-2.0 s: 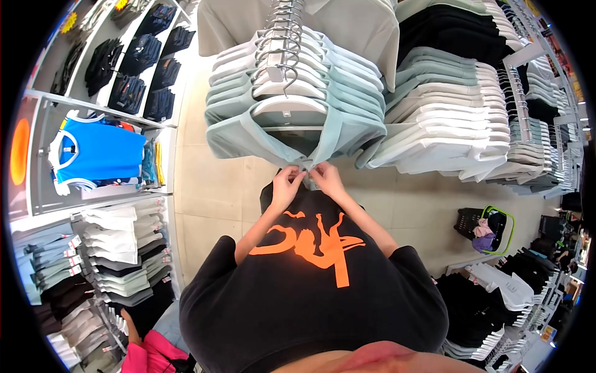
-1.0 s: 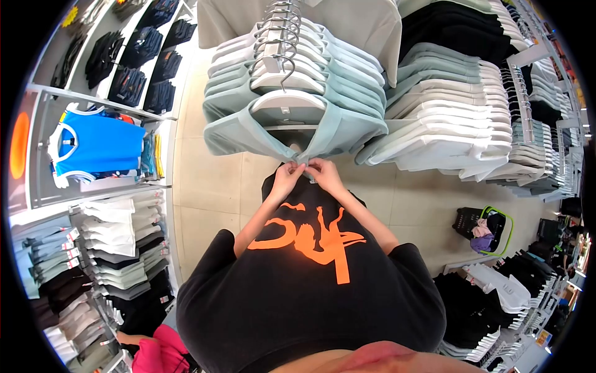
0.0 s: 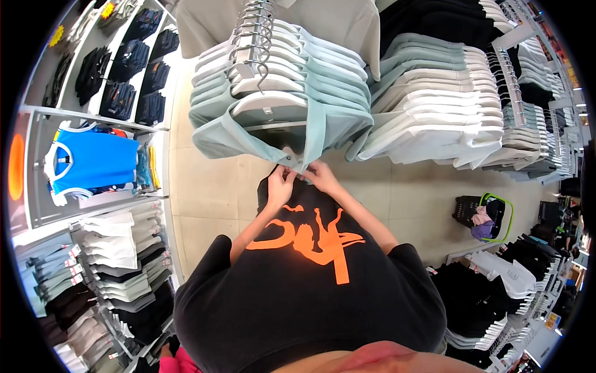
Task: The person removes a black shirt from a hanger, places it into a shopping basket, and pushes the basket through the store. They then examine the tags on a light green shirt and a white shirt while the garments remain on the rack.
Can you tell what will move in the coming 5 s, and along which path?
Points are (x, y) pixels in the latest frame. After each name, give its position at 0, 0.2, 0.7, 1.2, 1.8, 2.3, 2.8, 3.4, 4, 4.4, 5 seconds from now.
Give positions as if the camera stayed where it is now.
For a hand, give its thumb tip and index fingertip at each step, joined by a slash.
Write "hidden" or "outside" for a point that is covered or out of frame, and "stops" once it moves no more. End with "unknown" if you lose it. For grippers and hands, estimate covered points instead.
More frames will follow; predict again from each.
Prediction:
light green polo shirt: (284, 143) (283, 144) (280, 141) (265, 132) (277, 142) (292, 156) (279, 181) (394, 241) (452, 290) (418, 328) (455, 280)
white plastic hanger: (267, 101) (267, 101) (267, 101) (267, 101) (293, 101) (324, 111) (265, 87) stops
left hand: (293, 172)/(292, 169) (290, 172)/(288, 171) (288, 168)/(286, 164) (266, 142)/(255, 131) (235, 133)/(227, 112) (241, 144)/(244, 128) (240, 174)/(238, 172) (393, 165)/(395, 135) (495, 290)/(497, 272) (403, 358)/(417, 347) (455, 282)/(463, 281)
right hand: (303, 170)/(300, 169) (300, 174)/(299, 169) (295, 171)/(298, 160) (294, 142)/(322, 125) (373, 121)/(380, 108) (345, 155)/(343, 151) (324, 177)/(326, 177) (463, 271)/(465, 268) (483, 303)/(488, 286) (406, 340)/(408, 319) (450, 283)/(449, 271)

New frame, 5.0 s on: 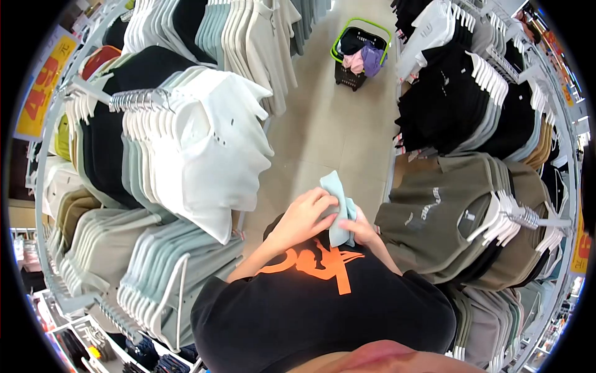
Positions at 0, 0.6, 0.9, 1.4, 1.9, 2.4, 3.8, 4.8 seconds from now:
light green polo shirt: (338, 207) (333, 160) (350, 121) (364, 89) (374, 54) (405, 23) (372, 30) (365, 46)
left hand: (333, 215)/(335, 204) (332, 147)/(334, 131) (347, 96)/(351, 92) (367, 57)/(370, 55) (368, 21)/(370, 23) outside (375, 2)/(374, 1) (346, 29)/(345, 33)
right hand: (343, 212)/(332, 202) (355, 136)/(347, 124) (368, 69)/(365, 61) (380, 30)/(376, 26) outside outside (380, 2)/(380, 1) (372, 41)/(371, 43)

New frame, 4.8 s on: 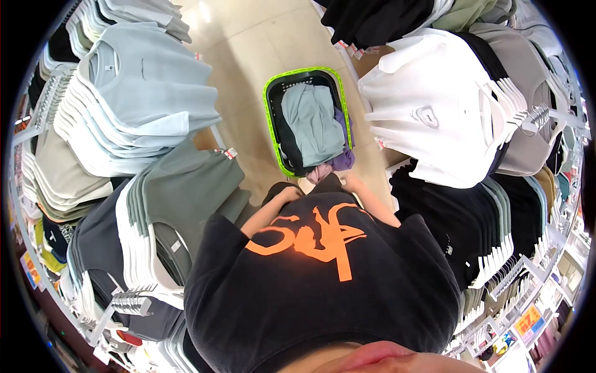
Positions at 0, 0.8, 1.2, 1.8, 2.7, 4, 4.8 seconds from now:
white polo shirt: (290, 318) (290, 318) (290, 318) (290, 318) (290, 318) (316, 328) (322, 347)
left hand: (302, 199)/(301, 196) (278, 205)/(278, 200) (317, 260)/(316, 257) (346, 277)/(346, 275) (374, 328)/(371, 327) (336, 368)/(334, 368) (335, 372)/outside
right hand: (343, 185)/(340, 178) (337, 200)/(334, 196) (368, 196)/(368, 198) (321, 245)/(318, 244) outside (319, 366)/(317, 364) (326, 372)/(324, 371)

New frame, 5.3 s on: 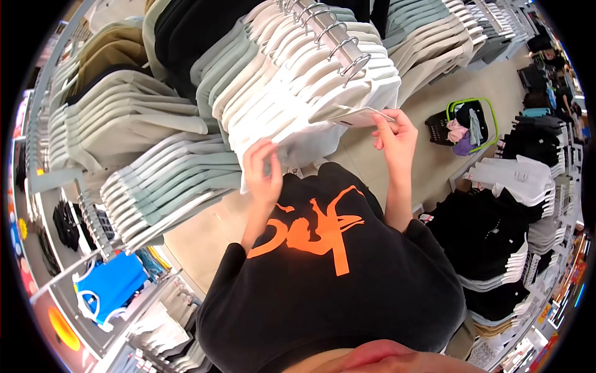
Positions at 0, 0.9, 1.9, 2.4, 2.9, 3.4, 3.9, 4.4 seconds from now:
white polo shirt: (307, 135) (351, 129) (351, 129) (351, 129) (348, 130) (350, 129) (342, 124) (339, 121)
left hand: (272, 155)/(273, 145) (379, 142)/(380, 133) (406, 158)/(373, 136) (405, 158)/(376, 134) (353, 133)/(342, 125) (355, 134)/(345, 122) (351, 128)/(341, 117) (348, 125)/(339, 113)
right hand: (377, 116)/(376, 116) (400, 118)/(392, 121) (391, 133)/(387, 142) (393, 133)/(388, 139) (374, 100)/(371, 99) (367, 108)/(363, 106) (350, 124)/(344, 114) (342, 121)/(337, 112)

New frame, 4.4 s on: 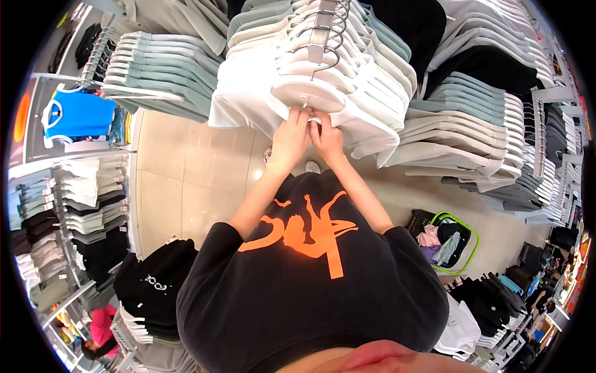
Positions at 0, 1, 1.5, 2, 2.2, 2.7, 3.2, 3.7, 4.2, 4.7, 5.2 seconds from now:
white polo shirt: (304, 117) (312, 128) (310, 124) (325, 134) (325, 134) (300, 132) (249, 157) (205, 178) (210, 164) (203, 158) (197, 163)
left hand: (310, 128)/(310, 111) (318, 138)/(311, 134) (317, 155)/(311, 136) (310, 174)/(310, 168) (300, 174)/(298, 173) (297, 170)/(300, 167) (240, 174)/(255, 180) (205, 203)/(219, 199) (201, 209)/(203, 205) (180, 198)/(175, 191) (178, 185)/(173, 179)
right hand: (312, 122)/(315, 112) (356, 148)/(375, 149) (343, 151)/(347, 147) (329, 169)/(323, 161) (352, 161)/(343, 150) (292, 187)/(304, 170) (233, 217)/(234, 213) (217, 222)/(213, 216) (215, 210)/(211, 200) (190, 205)/(205, 174) (178, 224)/(185, 186)

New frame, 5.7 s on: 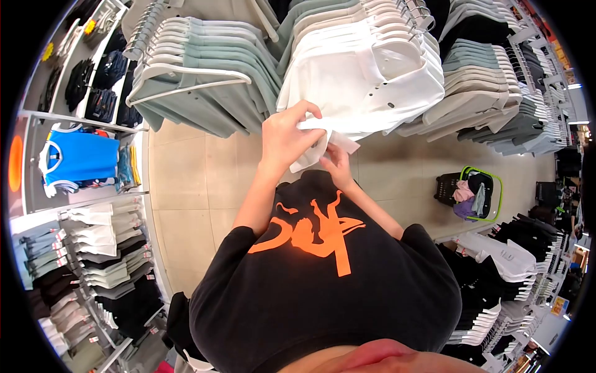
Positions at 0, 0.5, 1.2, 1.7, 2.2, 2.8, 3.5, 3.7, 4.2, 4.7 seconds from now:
white polo shirt: (361, 98) (356, 109) (377, 113) (393, 123) (413, 123) (444, 108) (450, 102) (448, 102) (438, 99) (390, 98)
left hand: (319, 130)/(315, 117) (319, 103)/(318, 91) (356, 163)/(356, 158) (386, 199)/(397, 195) (414, 195)/(425, 194) (474, 134)/(472, 136) (490, 132)/(483, 110) (488, 132)/(482, 110) (482, 128)/(476, 108) (414, 146)/(416, 132)
right hand: (320, 162)/(323, 137) (347, 138)/(327, 128) (394, 147)/(373, 132) (425, 159)/(411, 140) (429, 163)/(418, 150) (472, 140)/(466, 129) (473, 127)/(465, 123) (472, 127)/(462, 122) (463, 129)/(451, 122) (425, 155)/(426, 142)

